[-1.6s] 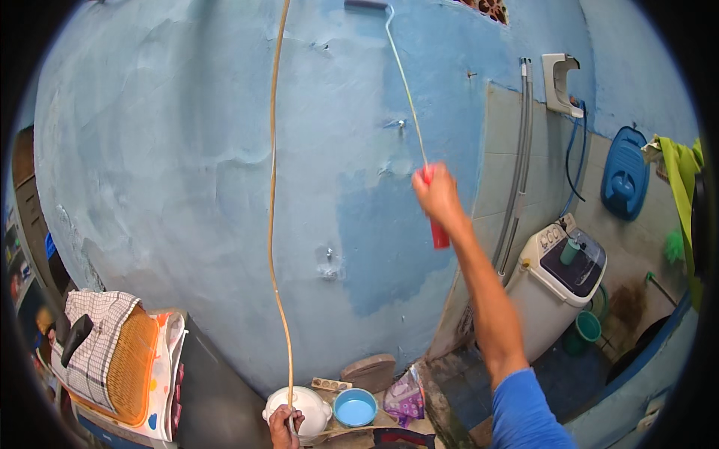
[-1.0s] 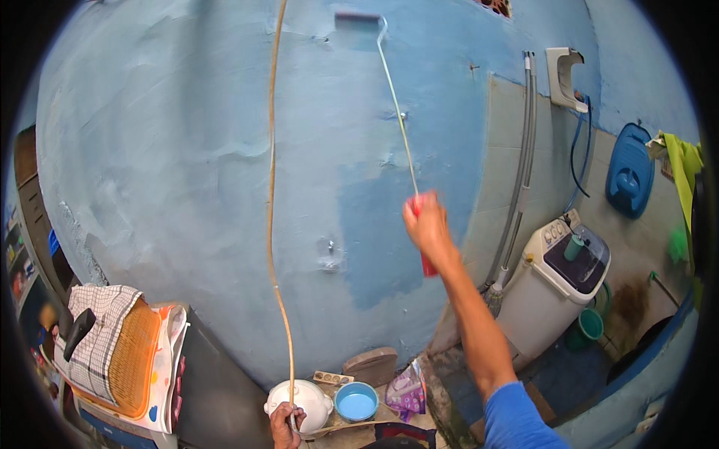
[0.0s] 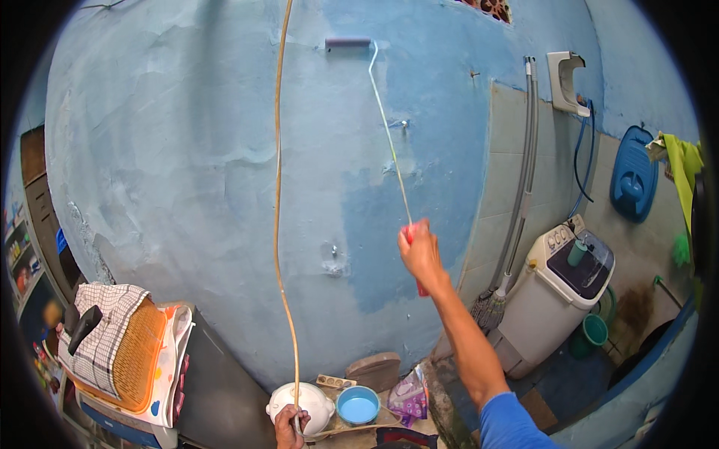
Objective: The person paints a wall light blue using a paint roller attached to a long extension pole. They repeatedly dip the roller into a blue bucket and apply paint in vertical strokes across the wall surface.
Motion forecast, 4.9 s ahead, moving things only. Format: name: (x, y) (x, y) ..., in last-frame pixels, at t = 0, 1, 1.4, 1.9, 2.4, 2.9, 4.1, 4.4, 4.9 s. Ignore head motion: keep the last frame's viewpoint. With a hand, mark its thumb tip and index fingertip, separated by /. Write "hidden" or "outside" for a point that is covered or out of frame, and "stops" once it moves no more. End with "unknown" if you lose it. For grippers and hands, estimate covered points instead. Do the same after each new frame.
long paint roller with red handle: (395, 163) (409, 119) (405, 117) (426, 170) (455, 92) (465, 116) (455, 164) (440, 151) (435, 185)
left hand: (293, 406)/(296, 407) (292, 404)/(296, 404) (295, 404)/(298, 404) (294, 404)/(296, 404) (299, 403)/(302, 403) (307, 401)/(310, 401) (317, 406)/(319, 406) (312, 410)/(314, 409) (312, 410)/(313, 413)
right hand: (404, 227)/(416, 225) (415, 186)/(431, 180) (411, 181)/(427, 174) (430, 240)/(443, 237) (453, 146)/(460, 153) (465, 170)/(474, 173) (456, 219)/(466, 216) (444, 211)/(455, 205) (441, 247)/(453, 241)

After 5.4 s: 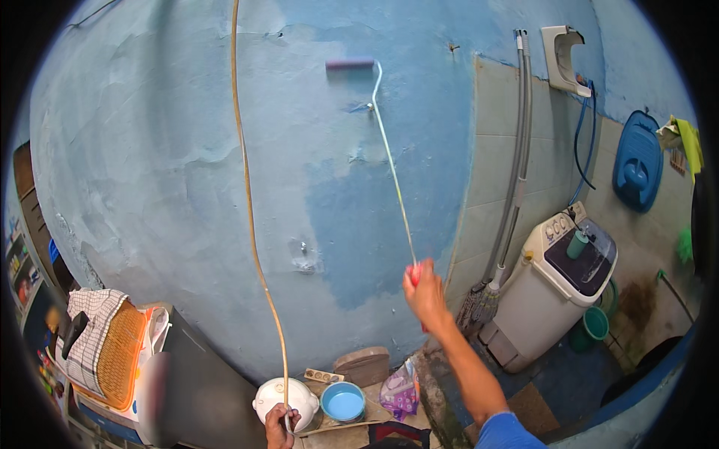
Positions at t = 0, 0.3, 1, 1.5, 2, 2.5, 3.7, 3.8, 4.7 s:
long paint roller with red handle: (400, 196) (389, 166) (381, 262) (406, 214) (432, 160) (434, 140) (455, 97) (456, 76) (436, 58)
left hand: (283, 406)/(285, 407) (276, 409)/(279, 409) (273, 409)/(277, 408) (276, 405)/(279, 406) (275, 407)/(277, 407) (282, 407)/(284, 406) (298, 404)/(300, 404) (298, 402)/(300, 402) (290, 405)/(291, 406)
right hand: (409, 270)/(421, 265) (396, 248)/(411, 242) (396, 357)/(402, 355) (409, 314)/(417, 311) (433, 232)/(440, 238) (437, 211)/(446, 218) (463, 154)/(473, 169) (461, 133)/(471, 148) (439, 114)/(450, 129)

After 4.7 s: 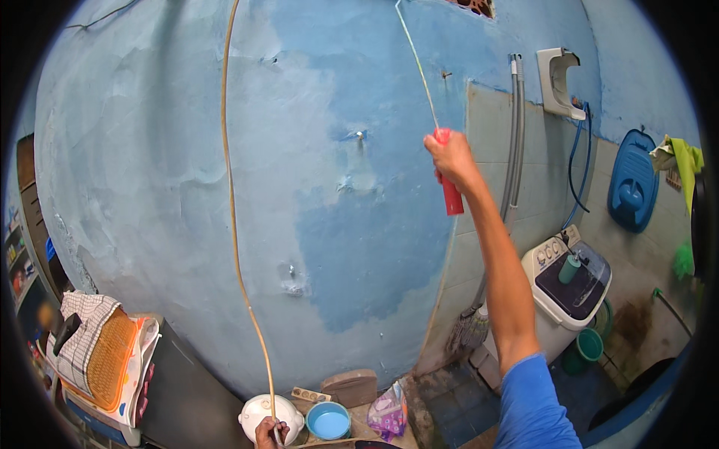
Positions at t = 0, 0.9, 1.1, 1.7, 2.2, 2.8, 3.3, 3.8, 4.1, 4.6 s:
long paint roller with red handle: (426, 88) (392, 219) (388, 240) (350, 201) (379, 339) (383, 431) (361, 432) (351, 425) (357, 428) (361, 435)
long yellowish cable: (238, 269) (233, 272) (234, 275) (228, 277) (242, 329) (257, 389) (257, 397) (254, 398) (255, 394) (260, 392)
left hand: (274, 421)/(275, 422) (266, 424)/(269, 423) (265, 426)/(268, 424) (252, 428)/(258, 432) (245, 423)/(250, 428) (250, 424)/(256, 427) (250, 430)/(257, 434) (248, 433)/(255, 436) (249, 430)/(256, 434) (254, 427)/(260, 429)
right hand: (428, 144)/(438, 160) (395, 293)/(405, 294) (390, 331)/(401, 330) (353, 291)/(365, 293) (385, 411)/(393, 410) outside (399, 446)/(403, 442) (377, 433)/(383, 429) (388, 443)/(394, 440) outside

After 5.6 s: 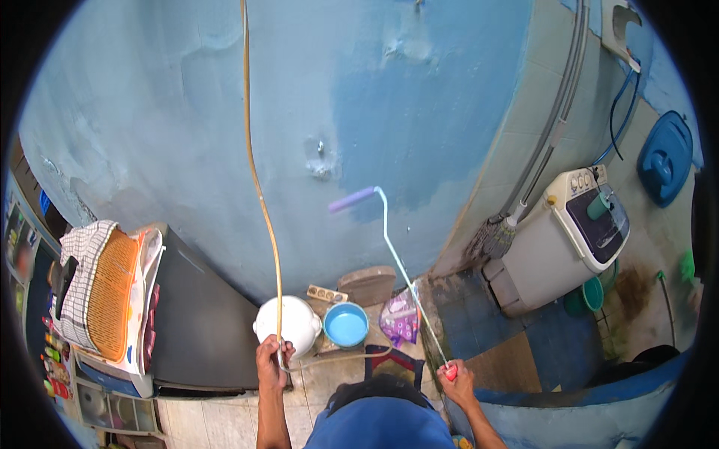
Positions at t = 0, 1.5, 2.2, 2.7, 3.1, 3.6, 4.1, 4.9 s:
long paint roller with red handle: (408, 283) (403, 203) (413, 177) (402, 262) (394, 270) (394, 281) (383, 226) (401, 189)
long yellowish cable: (262, 202) (252, 178) (262, 211) (266, 243) (270, 249) (267, 234) (259, 208) (260, 200)
right hand: (440, 371)/(449, 365) (398, 303)/(410, 302) (404, 277)/(414, 275) (407, 331)/(415, 328) (403, 337)/(410, 336) (408, 346)/(416, 346) (392, 308)/(403, 304) (391, 290)/(403, 291)

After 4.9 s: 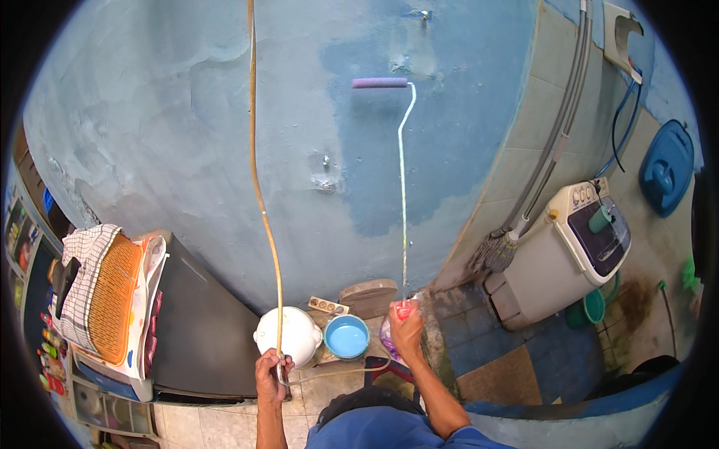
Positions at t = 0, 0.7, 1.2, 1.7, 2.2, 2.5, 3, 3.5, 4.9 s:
long paint roller with red handle: (403, 204) (405, 142) (400, 111) (395, 124) (391, 150) (429, 134) (434, 109) (438, 83) (394, 167)
long yellowish cable: (264, 213) (262, 198) (260, 187) (260, 174) (264, 172) (263, 169) (267, 167) (272, 164) (274, 189)
left hand: (273, 356)/(278, 360) (272, 349)/(277, 353) (273, 347)/(276, 349) (273, 343)/(277, 347) (276, 344)/(277, 348) (275, 346)/(280, 350) (277, 342)/(282, 346) stops
right hand: (392, 304)/(404, 305) (395, 247)/(407, 249) (396, 212)/(407, 214) (391, 224)/(402, 228) (388, 254)/(400, 255) (420, 234)/(434, 228) (431, 195)/(448, 196) (434, 171)/(453, 174) (393, 271)/(409, 268)

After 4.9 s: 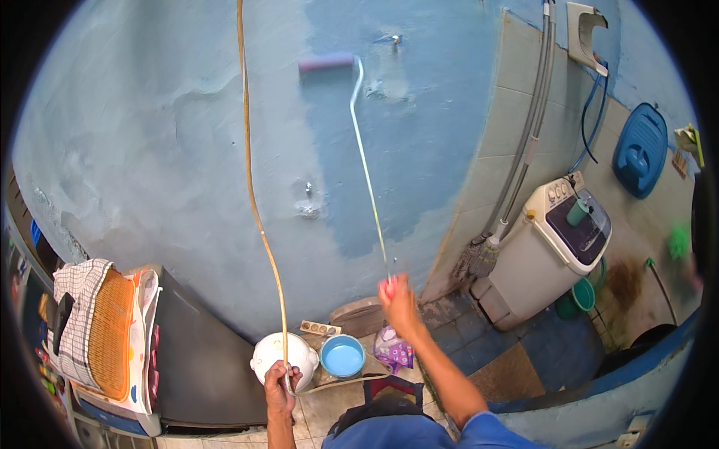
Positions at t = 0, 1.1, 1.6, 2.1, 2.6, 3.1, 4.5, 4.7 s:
long paint roller with red handle: (370, 189) (422, 184) (414, 179) (415, 210) (432, 208) (426, 220) (417, 213) (416, 237)
right hand: (379, 286)/(393, 282) (424, 271)/(436, 268) (428, 270)/(440, 265) (430, 291)/(441, 286) (431, 290)/(441, 287) (425, 298)/(435, 296) (424, 298)/(434, 295) (422, 317)/(431, 315)

